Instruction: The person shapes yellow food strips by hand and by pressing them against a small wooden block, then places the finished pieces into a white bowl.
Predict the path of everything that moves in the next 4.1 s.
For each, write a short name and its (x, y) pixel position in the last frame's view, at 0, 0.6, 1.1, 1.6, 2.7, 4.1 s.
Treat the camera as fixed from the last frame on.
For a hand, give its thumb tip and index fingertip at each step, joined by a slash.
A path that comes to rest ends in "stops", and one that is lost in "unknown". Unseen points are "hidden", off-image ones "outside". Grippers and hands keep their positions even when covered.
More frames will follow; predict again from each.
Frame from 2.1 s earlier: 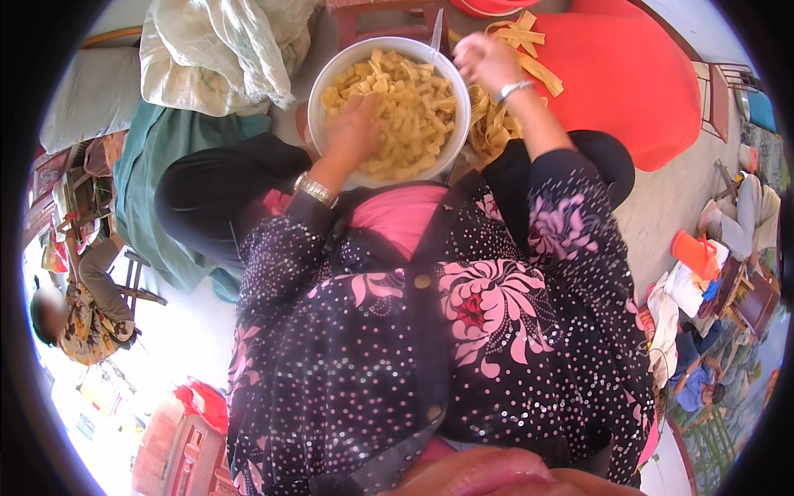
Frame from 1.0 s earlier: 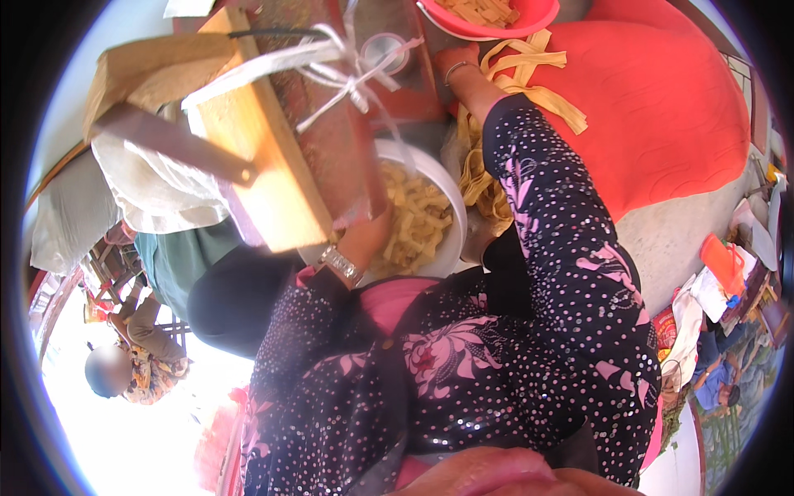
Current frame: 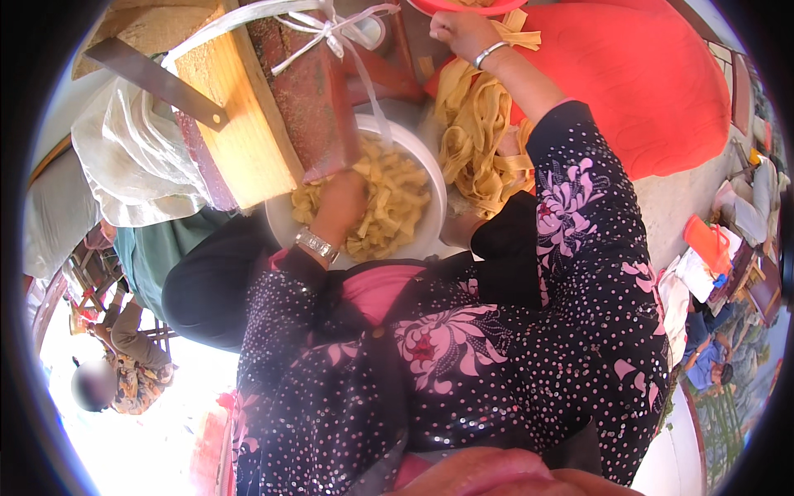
small yellow tofu skin piece: (426, 66) (427, 50) (428, 35) hidden hidden hidden
left hand: (360, 188)/(354, 187) (355, 201)/(350, 202) (356, 183)/(352, 186) (365, 152)/(364, 148) (355, 120)/(347, 104) (396, 181)/(375, 179)
right hand: (433, 33)/(436, 31) (415, 67)/(416, 57) (425, 37)/(428, 32) (419, 57)/(428, 61) (375, 108)/(367, 90) (488, 53)/(483, 56)

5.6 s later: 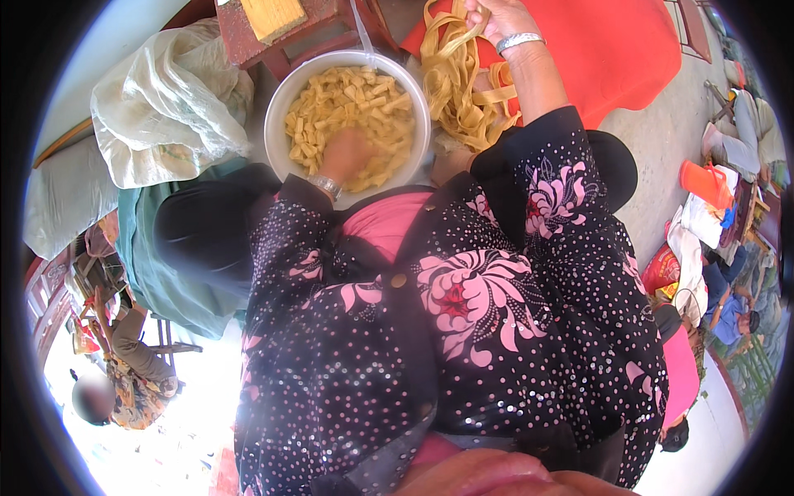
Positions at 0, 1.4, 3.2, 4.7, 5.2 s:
long yellow tofu skin strips (bunch): (475, 27) (335, 105) (342, 142) (304, 153) (217, 50)
left hand: (382, 151)/(363, 156) (337, 148)/(333, 142) (330, 126)/(356, 108) (280, 142)/(281, 144) (174, 76)/(187, 73)
right hand: outside (349, 117)/(353, 126) (352, 127)/(357, 116) (332, 162)/(353, 162) (265, 30)/(308, 25)

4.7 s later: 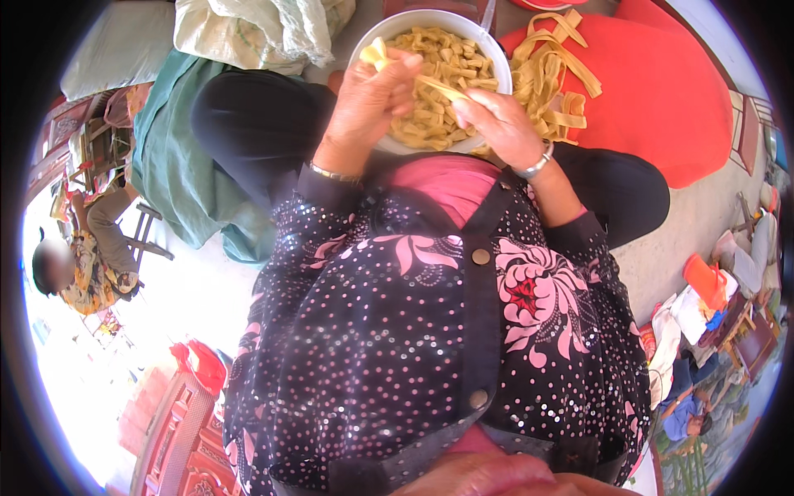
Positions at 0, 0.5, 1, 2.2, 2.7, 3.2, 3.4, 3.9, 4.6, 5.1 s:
long yellow tofu skin strips (bunch): (432, 84) outside outside (493, 74) (484, 96) (477, 102) (480, 115) (484, 124) (467, 98) (446, 114)
left hand: (417, 61)/(415, 63) outside outside (484, 96)/(493, 86) (485, 89)/(488, 84) (498, 105)/(502, 80) (485, 81)/(497, 88) (470, 77)/(509, 111) (445, 58)/(474, 81) (460, 88)/(452, 95)
right hand: (458, 107)/(465, 120) outside outside (486, 106)/(479, 93) (501, 99)/(484, 110) (501, 100)/(483, 115) (506, 92)/(490, 87) (524, 89)/(483, 101) (503, 114)/(498, 121) (454, 128)/(450, 129)

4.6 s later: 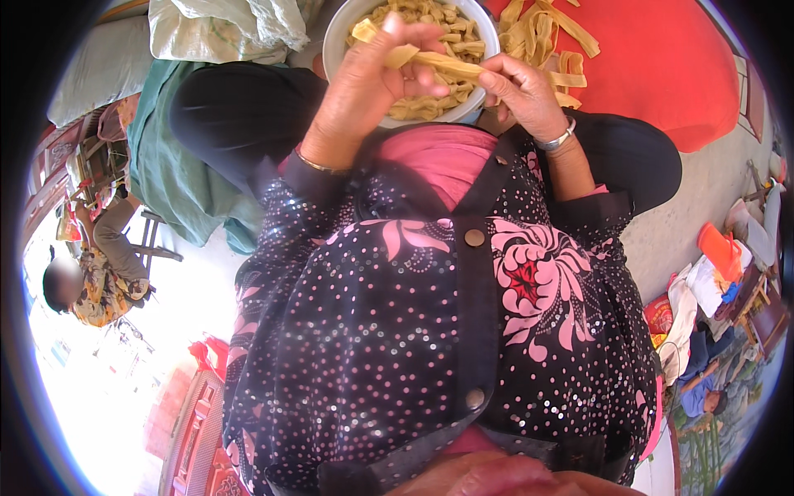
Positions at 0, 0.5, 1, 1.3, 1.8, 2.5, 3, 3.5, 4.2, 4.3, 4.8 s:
long yellow tofu skin strips (bunch): (434, 61) (412, 82) (411, 72) (407, 42) hidden (363, 47) (429, 36) (449, 18) (496, 94) (501, 92) (490, 102)
left hand: (394, 21)/(439, 41) (422, 52)/(419, 58) (368, 48)/(377, 49) (352, 19)/(359, 22) unknown
right hand: (482, 74)/(478, 82) (422, 97)/(422, 96) (443, 82)/(451, 103) (446, 51)/(464, 72) unknown

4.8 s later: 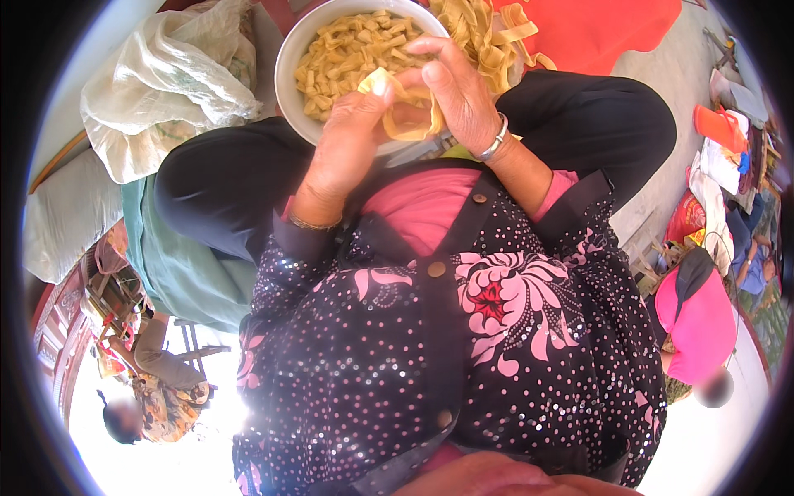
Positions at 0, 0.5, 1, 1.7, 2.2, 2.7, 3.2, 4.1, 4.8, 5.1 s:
long yellow tofu skin strips (bunch): (407, 112) (422, 126) (420, 97) (381, 85) (352, 84) (278, 2) outside (359, 96) (381, 76) (391, 60)
left hand: (384, 80)/(422, 79) (387, 75)/(445, 101) (376, 52)/(441, 66) (358, 64)/(364, 76) (331, 74)/(335, 71) (214, 13)/(224, 16) outside (351, 72)/(361, 83) (362, 76)/(345, 73) (360, 70)/(361, 48)
right hand: (429, 64)/(417, 52) (468, 78)/(439, 89) (479, 56)/(457, 80) (417, 85)/(412, 78) (366, 90)/(383, 90) outside outside (365, 66)/(367, 85) (379, 39)/(368, 52) (399, 8)/(383, 21)

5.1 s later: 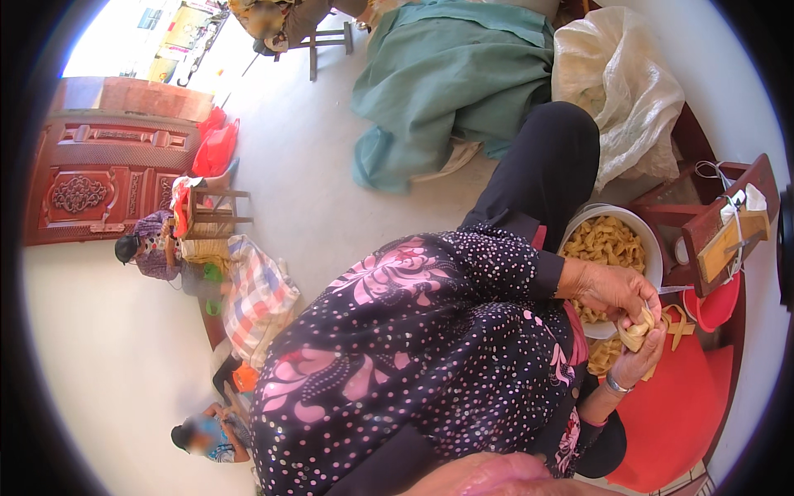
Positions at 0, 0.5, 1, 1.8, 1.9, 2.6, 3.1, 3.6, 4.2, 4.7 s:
long yellow tofu skin strips (bunch): (636, 330) (638, 325) (629, 317) (632, 284) (633, 285) (623, 289) (687, 269) (732, 249) (593, 278) (654, 298)
left hand: (644, 323)/(652, 323) (633, 324)/(651, 326) (653, 307)/(654, 309) (653, 249)/(649, 284) (654, 250)/(651, 284) (637, 290)/(636, 288) (695, 241)/(693, 244) (729, 199)/(719, 186) (622, 294)/(617, 299) (637, 292)/(630, 298)
right hand: (660, 332)/(651, 318) (658, 327)/(649, 308) (654, 309)/(651, 301) (644, 324)/(632, 319) (636, 318)/(628, 310) (621, 301)/(614, 302) (689, 298)/(684, 303) (731, 263)/(725, 274) (597, 282)/(597, 275) (661, 309)/(647, 303)

